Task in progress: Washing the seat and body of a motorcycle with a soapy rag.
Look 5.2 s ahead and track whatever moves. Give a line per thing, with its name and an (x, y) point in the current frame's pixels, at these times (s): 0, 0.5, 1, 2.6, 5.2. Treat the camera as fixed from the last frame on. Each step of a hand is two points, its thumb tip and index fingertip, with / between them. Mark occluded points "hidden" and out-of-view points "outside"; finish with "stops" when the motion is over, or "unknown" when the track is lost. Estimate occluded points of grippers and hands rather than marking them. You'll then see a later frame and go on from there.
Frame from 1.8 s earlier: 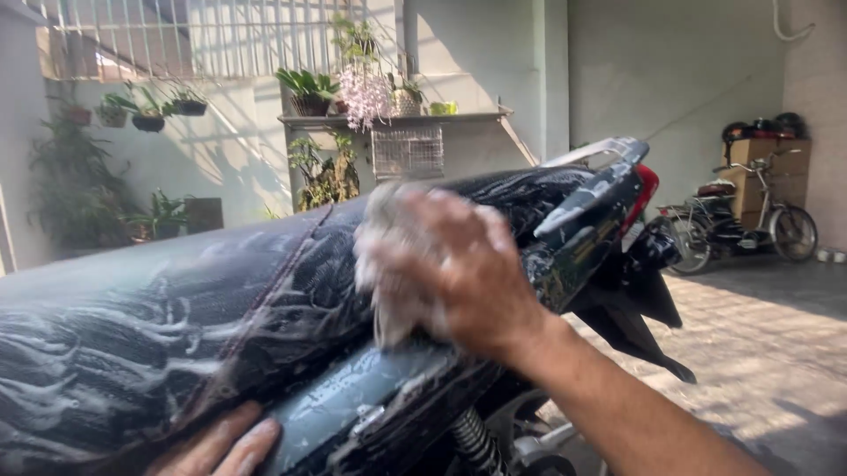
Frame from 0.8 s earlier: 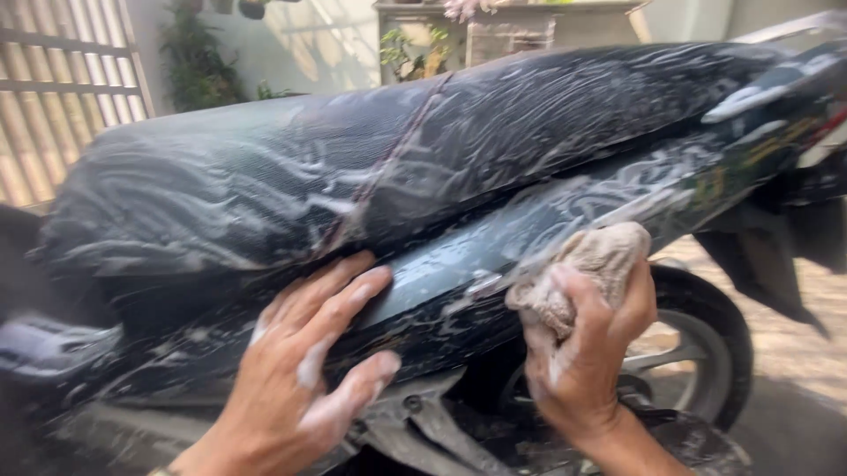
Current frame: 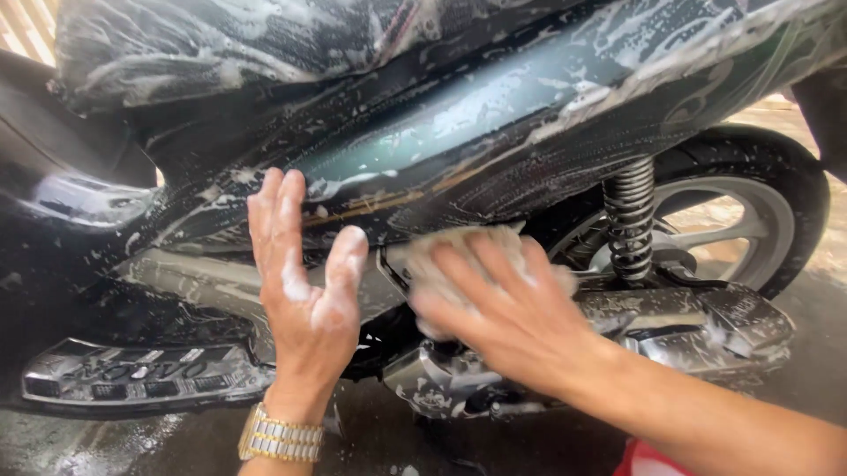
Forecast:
soapy beige rag: (470, 271) (439, 375) (393, 388) (605, 207) outside
left hand: (356, 242)/(302, 181) (352, 369)/(362, 352) (316, 393)/(344, 371) unknown
right hand: (460, 314)/(430, 294) (441, 431)/(426, 372) (330, 400)/(340, 361) (553, 213)/(564, 204) outside

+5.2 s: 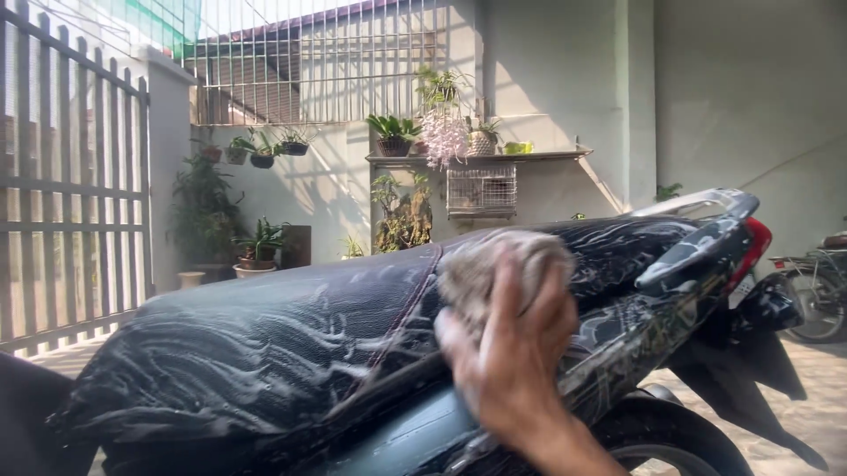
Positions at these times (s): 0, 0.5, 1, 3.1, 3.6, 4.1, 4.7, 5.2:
soapy beige rag: (503, 278) (453, 253) (440, 247) (353, 364) (406, 297) (523, 270) (510, 240) (468, 231)
right hand: (472, 314)/(527, 246) (425, 281)/(463, 226) (409, 289)/(450, 216) unknown

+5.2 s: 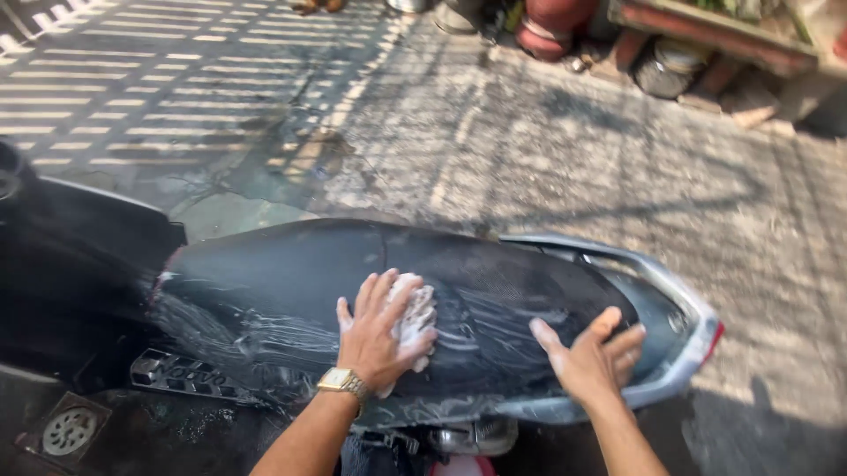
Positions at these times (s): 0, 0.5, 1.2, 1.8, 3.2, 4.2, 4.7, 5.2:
soapy beige rag: (408, 317) (323, 281) (304, 263) (184, 268) (205, 234) (197, 264) (177, 250) (218, 276)
left hand: (438, 339)/(422, 279) (349, 289)/(345, 252) (333, 289)/(321, 247) (198, 254)/(202, 257) (223, 226)/(207, 224) (247, 260)/(218, 242) (191, 236)/(167, 234) (261, 276)/(229, 259)
right hand: (537, 326)/(622, 310) (474, 333)/(554, 317) (442, 316)/(534, 306) (432, 313)/(526, 312) (432, 307)/(525, 301) (443, 310)/(532, 300) (434, 303)/(523, 295) (423, 298)/(513, 288)

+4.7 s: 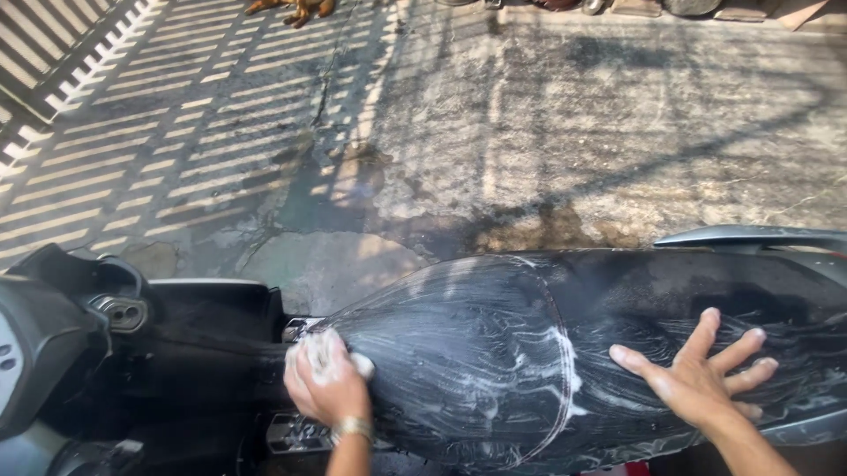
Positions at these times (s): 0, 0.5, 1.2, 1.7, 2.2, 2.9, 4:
soapy beige rag: (326, 360) (383, 380) (541, 334) (548, 340) (803, 320) (803, 342) (758, 288)
left hand: (335, 341)/(308, 344) (425, 368)/(385, 357) (587, 368)/(566, 318) (452, 352)/(447, 326) (523, 344)/(445, 323) (544, 378)/(451, 325) (550, 378)/(459, 321)
right hand: (618, 353)/(713, 321) (614, 354)/(706, 318) (616, 366)/(703, 323) (507, 427)/(489, 339) (732, 305)/(793, 276) (735, 361)/(769, 308) (695, 310)/(706, 260)

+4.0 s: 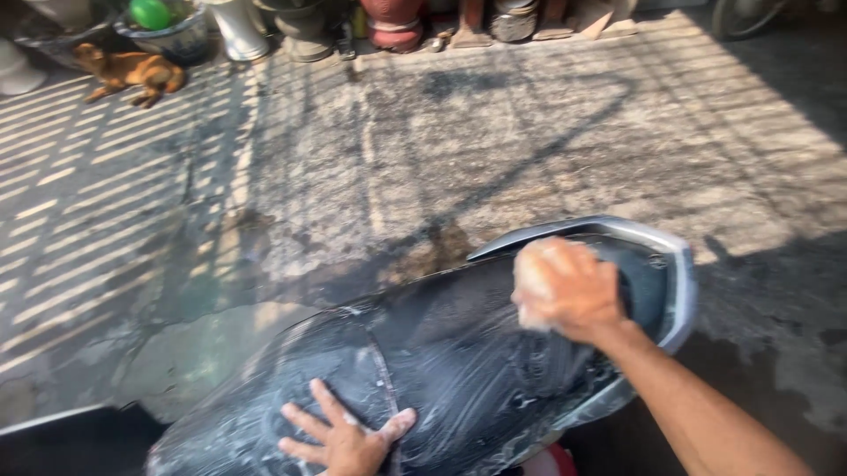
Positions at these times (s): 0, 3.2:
soapy beige rag: (549, 280) (580, 332)
right hand: (508, 313)/(509, 265) (541, 366)/(548, 314)

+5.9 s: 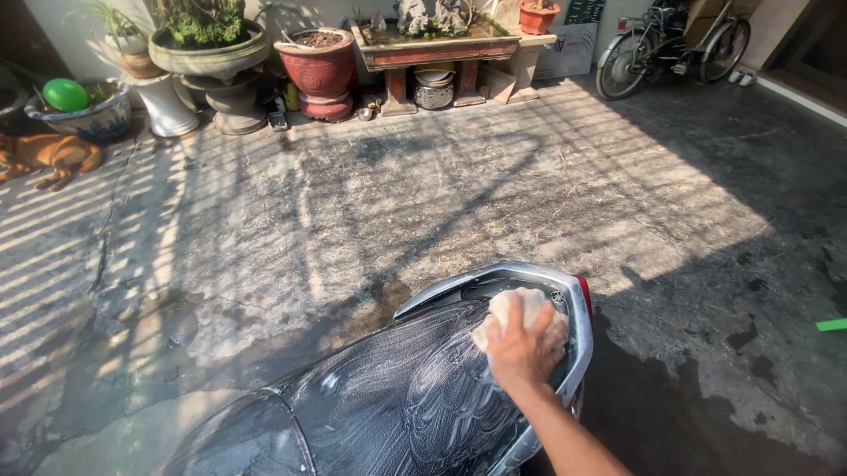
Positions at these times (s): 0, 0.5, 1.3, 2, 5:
soapy beige rag: (520, 320) (494, 336) (415, 387) (364, 417) outside
right hand: (497, 320)/(525, 292) (478, 344)/(497, 317) (397, 429)/(391, 383) (422, 359)/(436, 318) (357, 445)/(410, 375)

